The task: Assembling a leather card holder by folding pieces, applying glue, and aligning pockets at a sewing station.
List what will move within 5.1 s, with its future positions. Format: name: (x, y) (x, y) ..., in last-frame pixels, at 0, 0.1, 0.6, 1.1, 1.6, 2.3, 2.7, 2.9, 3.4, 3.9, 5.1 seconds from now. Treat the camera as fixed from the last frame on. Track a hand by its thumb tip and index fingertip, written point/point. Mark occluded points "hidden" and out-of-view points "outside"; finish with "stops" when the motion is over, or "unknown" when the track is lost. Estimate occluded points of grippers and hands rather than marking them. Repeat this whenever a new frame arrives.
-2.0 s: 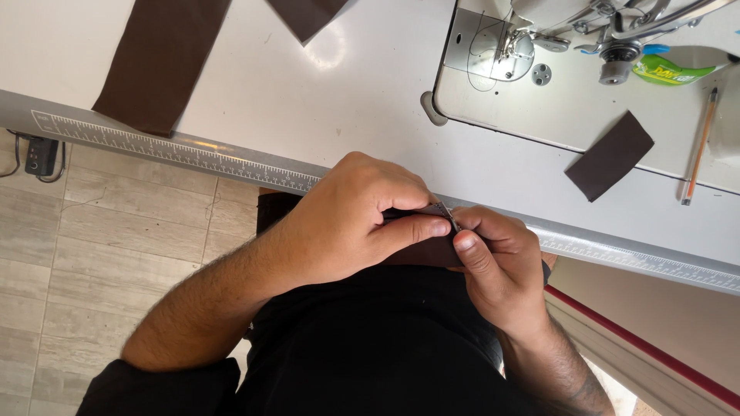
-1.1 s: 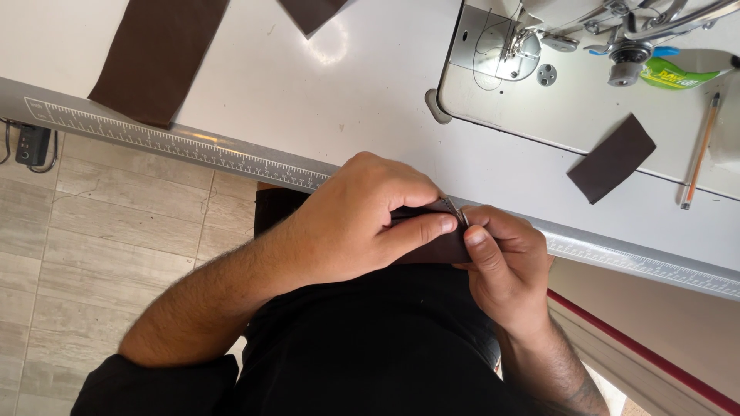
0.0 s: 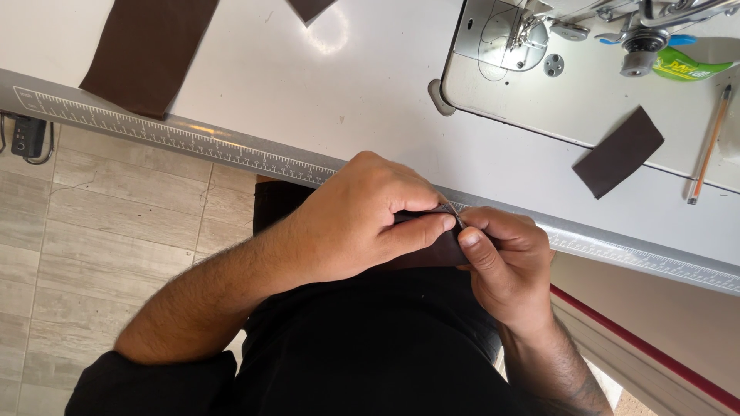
stitched brown leather card holder: (430, 245) (430, 245) (425, 244) (428, 248) (430, 247) (427, 248) (427, 247) (430, 243) (431, 248) (432, 252) (350, 83)
metal thread snips: (459, 221) (459, 221) (460, 217) (456, 219) (469, 215) (454, 220) (464, 216) (469, 217) (455, 221) (459, 221) (538, 189)
left hand: (455, 222)/(392, 231) (454, 220)/(391, 230) (455, 214)/(391, 226) (456, 218)/(399, 229) (457, 216)/(406, 230) (454, 219)/(397, 231) (454, 216)/(396, 227) (445, 209)/(398, 228) (449, 218)/(403, 230) (451, 218)/(408, 232) (339, 20)/(329, 53)
right hand: (466, 231)/(454, 243) (466, 231)/(451, 242) (469, 229)/(452, 244) (463, 231)/(448, 236) (475, 222)/(466, 251) (457, 231)/(445, 234) (470, 224)/(447, 233) (479, 225)/(461, 247) (460, 232)/(454, 244) (463, 230)/(466, 253) (530, 198)/(522, 174)

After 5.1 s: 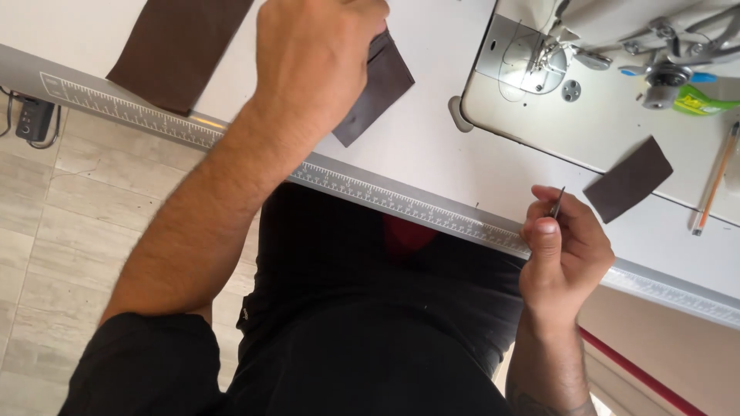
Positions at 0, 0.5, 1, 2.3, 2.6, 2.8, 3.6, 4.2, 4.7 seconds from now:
stitched brown leather card holder: (377, 90) (370, 102) (360, 87) (343, 112) (334, 123) (338, 121) (372, 135) (373, 159) (371, 160)
metal thread snips: (555, 209) (586, 170) (567, 134) (586, 142) (586, 142) (586, 142) (533, 149) (457, 167) (446, 164)
left hand: (373, 28)/(361, 60) (376, 64)/(377, 39) (353, 115)/(319, 69) (320, 114)/(311, 67) (316, 113)/(308, 72) (317, 116)/(318, 72) (376, 115)/(382, 100) (380, 145)/(394, 122) (381, 147)/(394, 125)
right hand: (549, 218)/(538, 193) (576, 163)/(597, 135) (581, 139)/(578, 103) (587, 198)/(567, 198) (569, 201)/(558, 199) (553, 205)/(551, 200) (532, 158)/(526, 139) (435, 169)/(459, 156) (427, 164)/(453, 158)

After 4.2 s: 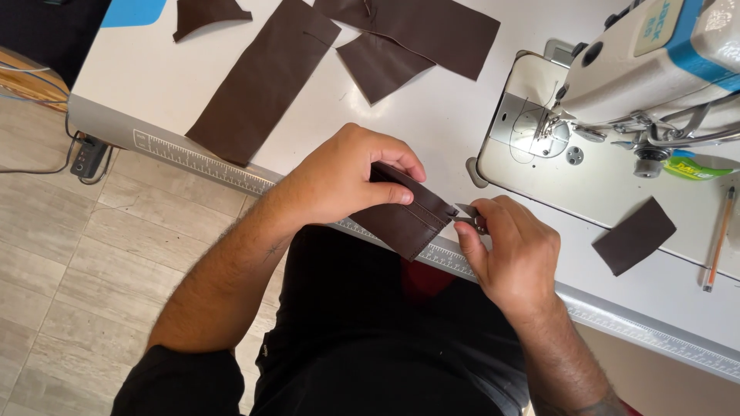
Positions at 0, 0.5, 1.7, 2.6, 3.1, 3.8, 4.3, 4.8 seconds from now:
stitched brown leather card holder: (402, 211) (401, 212) (417, 190) (415, 197) (431, 211) outside outside outside
metal thread snips: (474, 220) (465, 217) (477, 253) (527, 250) (515, 251) (556, 233) (545, 235) (557, 229)
left hand: (409, 200)/(421, 182) (410, 202)/(421, 184) (412, 172)/(404, 144) (410, 181)/(400, 156) (433, 204)/(424, 167) outside unknown
right hand: (455, 221)/(475, 210) (449, 216)/(470, 212) (492, 252)/(456, 252) (516, 241)/(513, 229) (483, 238)/(484, 243) (537, 221)/(558, 208) (530, 223)/(544, 215) (540, 226)/(570, 210)

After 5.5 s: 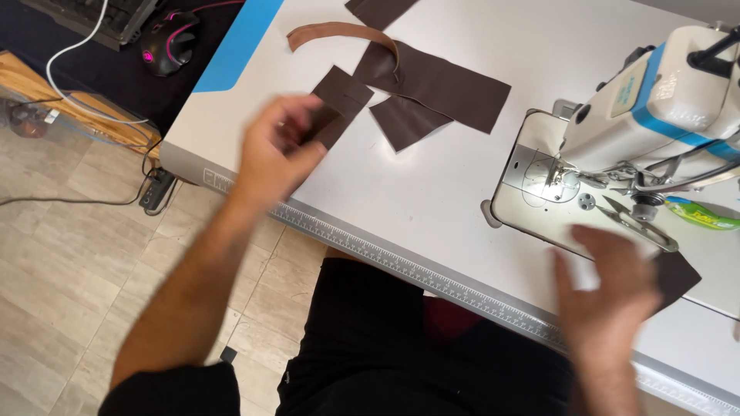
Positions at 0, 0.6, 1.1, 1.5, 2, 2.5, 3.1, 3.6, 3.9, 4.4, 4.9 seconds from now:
green glue tube: (702, 215) (702, 215) (702, 215) (702, 215) (702, 215) (702, 215) (702, 215) (700, 218) (574, 275) (495, 347) (500, 339)
yellow glue cap: hidden hidden hidden hidden hidden hidden hidden hidden (554, 243) (511, 272) (456, 309)
square brown leather piece: (406, 121) (423, 127) (475, 195) (473, 255) stops
tabbed tapered leather pocket piece: (314, 122) (612, 287) (546, 290) (558, 277) (487, 244) (484, 244) (444, 233) (389, 168) (379, 167) stops
small rectangular leather piece: (674, 277) (674, 277) (674, 277) (674, 277) (674, 277) (658, 281) (677, 278) stops
left hand: (321, 153)/(320, 109) (418, 168)/(430, 116) (446, 185)/(468, 182) (410, 234)/(446, 237) (471, 276)/(478, 264) (463, 256)/(465, 249) (445, 231)/(452, 226) (358, 176)/(367, 167) (447, 248)/(451, 243) (467, 292)/(464, 286) (451, 307)/(450, 306)
right hand: (556, 247)/(566, 234) (634, 279)/(638, 282) (567, 283)/(564, 276) (583, 268)/(574, 262) (531, 248)/(542, 241) (646, 297)/(723, 269) (672, 302)/(723, 282) (720, 232)/(718, 217) (581, 298)/(600, 272) (500, 380)/(494, 328) (474, 331)/(478, 302)

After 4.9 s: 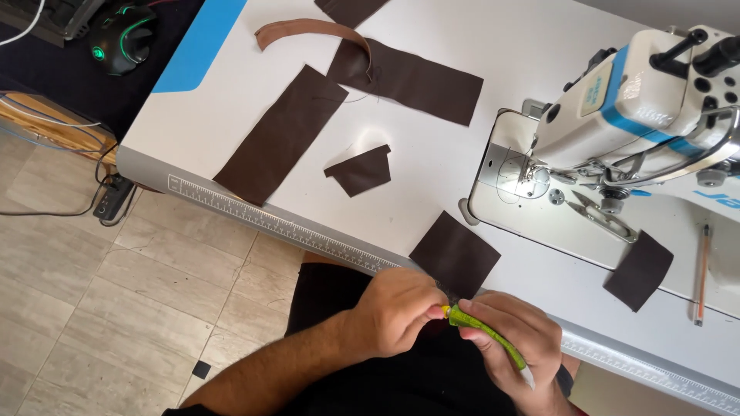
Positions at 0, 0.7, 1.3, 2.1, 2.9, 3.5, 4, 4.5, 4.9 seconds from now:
green glue tube: (490, 337) (513, 293) (467, 217) (481, 205) (449, 234) (437, 251) (522, 252) (498, 273) (470, 266)
yellow glue cap: (445, 311) (403, 267) hidden hidden hidden hidden hidden hidden hidden
left hand: (442, 310)/(440, 308) (411, 269)/(418, 273) (443, 321)/(430, 305) (442, 319)/(429, 306) (440, 319)/(428, 305) (440, 317)/(429, 302) (433, 303)/(419, 298) (426, 303)/(416, 292) (426, 301)/(415, 292)
right hand: (464, 331)/(466, 302) (485, 286)/(485, 267) (445, 207)/(445, 209) (458, 192)/(455, 197) (428, 225)/(428, 224) (423, 239)/(420, 235) (494, 248)/(494, 236) (465, 264)/(468, 255) (444, 258)/(446, 247)

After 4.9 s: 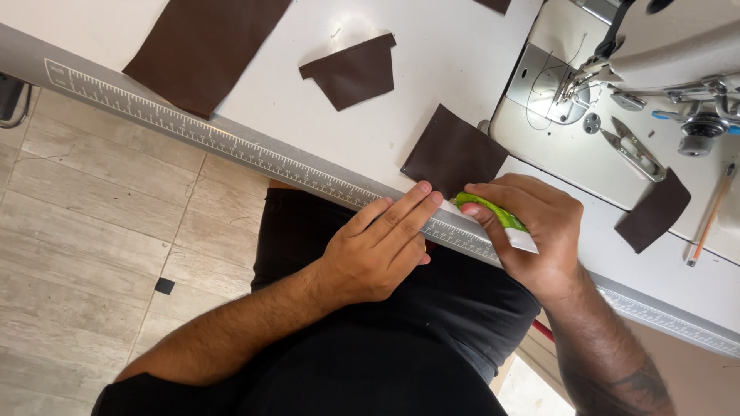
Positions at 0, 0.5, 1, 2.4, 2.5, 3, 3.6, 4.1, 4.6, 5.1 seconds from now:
green glue tube: (495, 215) (488, 205) (453, 187) (520, 225) (527, 215) (548, 171) (529, 204) (519, 221) (576, 324) (514, 304)
yellow glue cap: hidden (409, 244) (383, 221) (394, 218) (396, 216) (396, 214) (397, 215) (397, 217) (386, 243) (459, 288)
left hand: (437, 258)/(419, 241) (426, 259)/(404, 239) (400, 231)/(379, 217) (407, 228)/(386, 212) (406, 229)/(384, 213) (405, 230)/(381, 216) (409, 230)/(384, 216) (408, 231)/(382, 217) (391, 251)/(391, 232) (471, 299)/(461, 284)
right hand: (461, 203)/(465, 190) (451, 192)/(452, 180) (417, 174)/(417, 162) (489, 209)/(486, 204) (496, 202)/(493, 197) (520, 156)/(515, 159) (501, 190)/(499, 186) (491, 206)/(491, 204) (563, 325)/(557, 295) (483, 301)/(478, 271)

